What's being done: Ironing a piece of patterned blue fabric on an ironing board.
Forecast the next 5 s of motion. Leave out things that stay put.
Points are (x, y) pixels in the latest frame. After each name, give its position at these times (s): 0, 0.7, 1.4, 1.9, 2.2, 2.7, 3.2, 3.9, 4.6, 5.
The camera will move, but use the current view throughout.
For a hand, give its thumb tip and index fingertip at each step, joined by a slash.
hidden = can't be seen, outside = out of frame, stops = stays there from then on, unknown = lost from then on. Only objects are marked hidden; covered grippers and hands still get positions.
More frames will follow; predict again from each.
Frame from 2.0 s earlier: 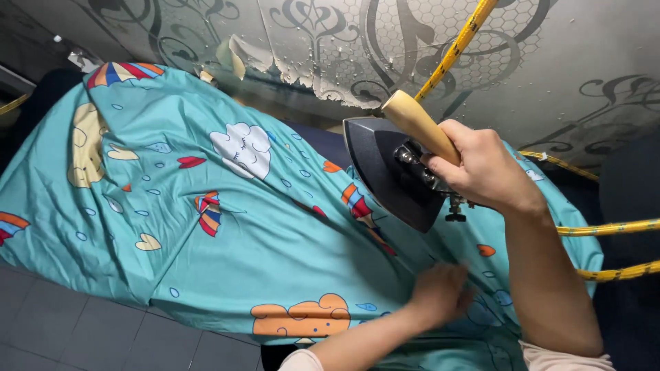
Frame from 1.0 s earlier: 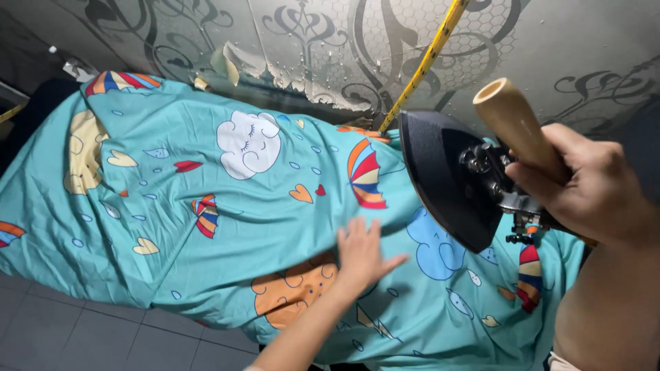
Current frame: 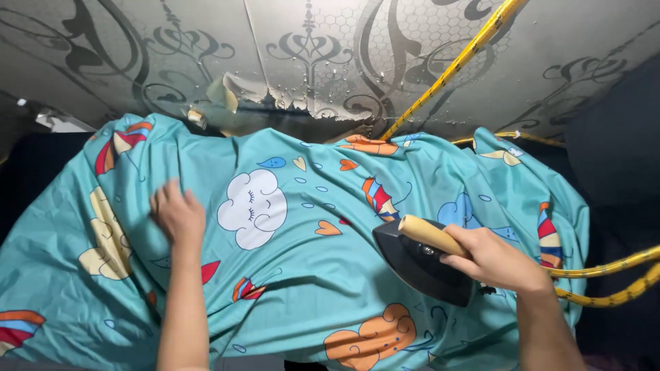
black steam iron with wooden handle: (425, 258) (421, 269) (400, 244) (255, 198) (251, 207) (345, 209) (187, 161) (359, 185) (193, 170) (119, 162)
turquoise fabric with clouds and umbrellas: (304, 247) (310, 237) (297, 234) (305, 241) (308, 242) (302, 235) (288, 230) (289, 231) (277, 237) (260, 232)
left hand: (199, 195)/(185, 184) (206, 216)/(164, 222) (197, 163)/(170, 137) (183, 118)/(164, 106) (133, 119)/(109, 108) (133, 118)/(121, 113) (17, 98)/outside outside (64, 132)/(54, 129) outside
right hand: (444, 261)/(446, 244) (428, 273)/(440, 262) (412, 252)/(417, 233) (250, 195)/(257, 193) (252, 200)/(252, 196) (351, 204)/(359, 194) (169, 163)/(180, 152) (358, 180)/(369, 168) (195, 180)/(200, 166) (110, 166)/(114, 152)

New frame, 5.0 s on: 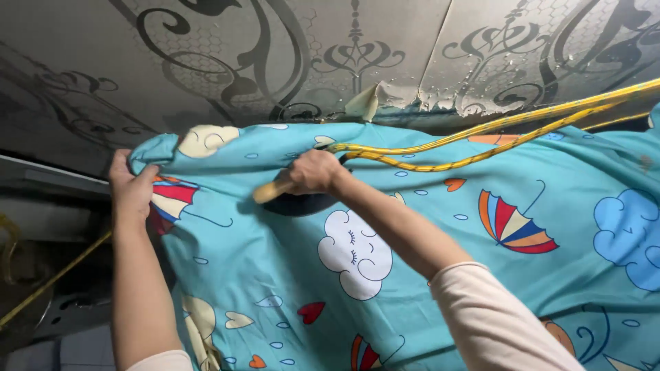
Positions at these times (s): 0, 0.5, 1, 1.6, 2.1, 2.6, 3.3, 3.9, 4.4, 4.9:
black steam iron with wooden handle: (299, 188) (349, 257) (416, 252) (424, 220) (505, 259) (512, 199) (437, 283) (287, 274) (498, 196) (618, 231)
turquoise fabric with clouds and umbrellas: (423, 242) (421, 237) (424, 235) (435, 244) (454, 240) (445, 237) (430, 226) (425, 239) stops
left hand: (159, 165)/(148, 157) (200, 224)/(171, 225) (175, 240)/(166, 239) (239, 320)/(217, 349) (492, 370)/(487, 368) (556, 367)/(561, 361) (237, 318)/(235, 326) (189, 331)/(185, 338) (195, 224)/(166, 225) (167, 192)/(170, 178)
right hand: (293, 193)/(292, 178) (336, 255)/(332, 245) (410, 241)/(414, 224) (407, 198)/(409, 191) (469, 249)/(468, 233) (462, 182)/(461, 173) (404, 267)/(407, 262) (276, 260)/(277, 255) (498, 197)/(522, 175) (530, 181)/(545, 168)

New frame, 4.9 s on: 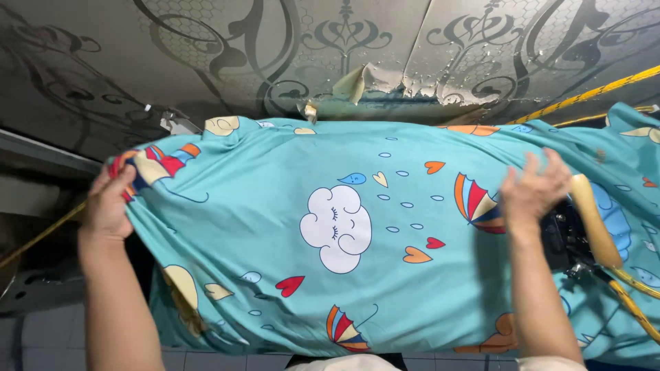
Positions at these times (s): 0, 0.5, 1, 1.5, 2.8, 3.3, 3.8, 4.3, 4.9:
black steam iron with wooden handle: (573, 231) (573, 231) (573, 231) (573, 231) (573, 231) (601, 228) (504, 215) (259, 201) (411, 249)
turquoise fabric with clouds and umbrellas: (402, 232) (388, 220) (422, 225) (440, 224) (491, 225) (466, 224) stops
left hand: (134, 172)/(138, 156) (71, 181)/(36, 142) (216, 179)/(184, 149) (238, 254)/(214, 250) (379, 224)/(345, 179) (357, 237)/(333, 207) (259, 279)/(245, 278) (251, 313)/(236, 318) (271, 318)/(267, 320)
right hand: (509, 177)/(524, 165) (431, 112)/(427, 108) (485, 152)/(501, 124) (480, 237)/(471, 229) (570, 223)/(570, 209) (595, 221)/(599, 203) (517, 210)/(518, 185) (252, 197)/(249, 184) (420, 243)/(418, 227)

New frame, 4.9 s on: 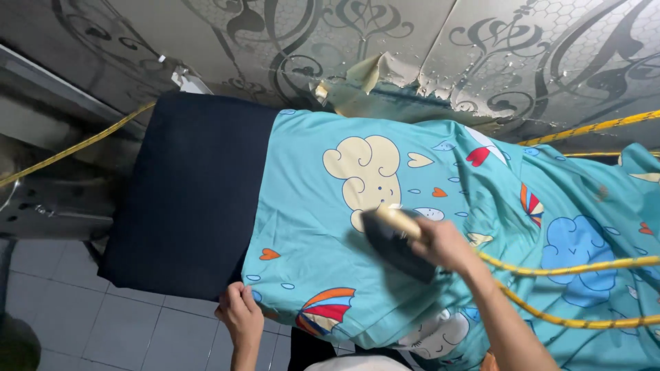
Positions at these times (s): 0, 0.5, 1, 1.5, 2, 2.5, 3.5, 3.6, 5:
black steam iron with wooden handle: (402, 242) (268, 194) (355, 211) (413, 304) (492, 279) (446, 287) (351, 220) (388, 213) (365, 241)
turquoise fabric with clouds and umbrellas: (459, 232) (453, 235) (453, 235) (453, 235) (420, 232) (396, 221) (405, 217) (412, 226) (385, 236)
left hand: (249, 286)/(244, 287) (189, 320)/(161, 326) (162, 347)/(131, 362) (231, 245)/(210, 241) (161, 163)/(148, 166) (241, 121)/(231, 107) (223, 75)/(217, 72) (223, 76)/(218, 72) (98, 271)/(94, 270)
right hand: (412, 241)/(413, 226) (272, 188)/(271, 174) (350, 199)/(352, 186) (401, 293)/(396, 275) (461, 276)/(476, 268) (461, 309)/(478, 309) (350, 237)/(363, 225) (387, 230)/(401, 223) (373, 228)/(379, 214)

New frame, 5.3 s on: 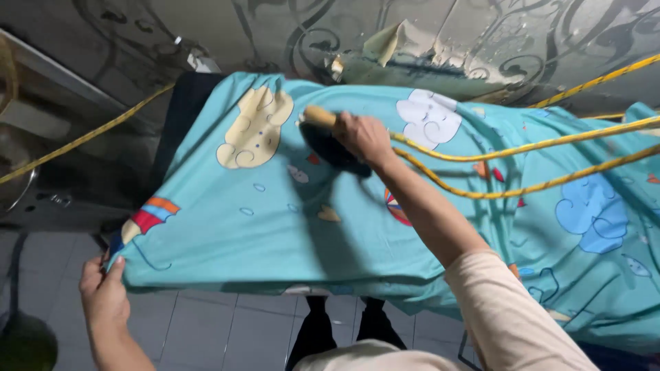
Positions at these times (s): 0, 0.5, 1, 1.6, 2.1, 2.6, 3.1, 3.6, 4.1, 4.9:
black steam iron with wooden handle: (335, 141) (280, 238) (430, 211) (406, 182) (457, 146) (535, 250) (524, 266) (583, 286) (508, 271) (379, 201)
turquoise fabric with clouds and umbrellas: (392, 201) (411, 202) (411, 202) (411, 202) (418, 205) (391, 193) (408, 191) (461, 200) (461, 200) (425, 203)
left hand: (114, 258)/(108, 254) (129, 249)/(114, 246) (247, 181)/(238, 169) (257, 139)/(243, 123) (287, 120)/(279, 105) (150, 104)/(130, 82) (393, 101)/(391, 79) (466, 171)/(460, 132) (497, 190)/(506, 159) (231, 259)/(198, 252)
right hand: (334, 134)/(343, 126) (281, 229)/(283, 224) (438, 207)/(446, 197) (412, 169)/(417, 168) (458, 168)/(477, 145) (553, 251)/(573, 248) (544, 270)/(562, 267) (593, 287)/(618, 282) (517, 284)/(525, 268) (370, 211)/(373, 193)

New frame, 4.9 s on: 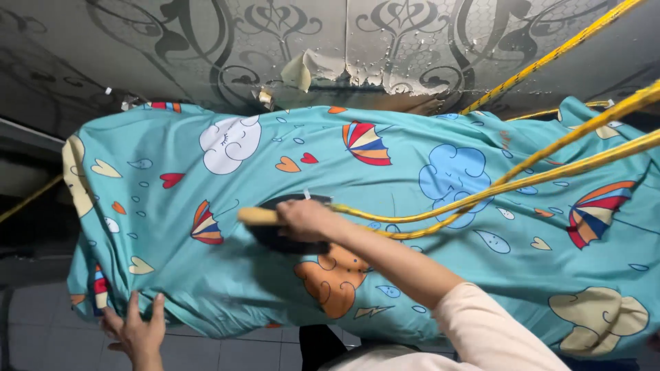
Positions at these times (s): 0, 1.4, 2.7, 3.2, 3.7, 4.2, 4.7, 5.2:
black steam iron with wooden handle: (291, 223) (250, 201) (267, 248) (389, 234) (218, 179) (263, 187) (289, 274) (427, 259)
turquoise fabric with clouds and umbrellas: (361, 216) (326, 209) (326, 209) (311, 220) (303, 217) (304, 218) (321, 208) (316, 210)
left hand: (163, 297)/(131, 293) (120, 200)/(105, 198) (126, 192)/(109, 176) (136, 122)/(132, 124) (86, 220)/(75, 236) (215, 324)/(222, 334) (137, 298)/(121, 294) (68, 298)/(22, 310)
right hand: (280, 235)/(284, 216) (245, 197)/(245, 188) (265, 237)/(270, 234) (406, 236)/(410, 222) (202, 175)/(213, 158) (259, 177)/(264, 165) (281, 265)/(288, 262) (437, 259)/(445, 247)

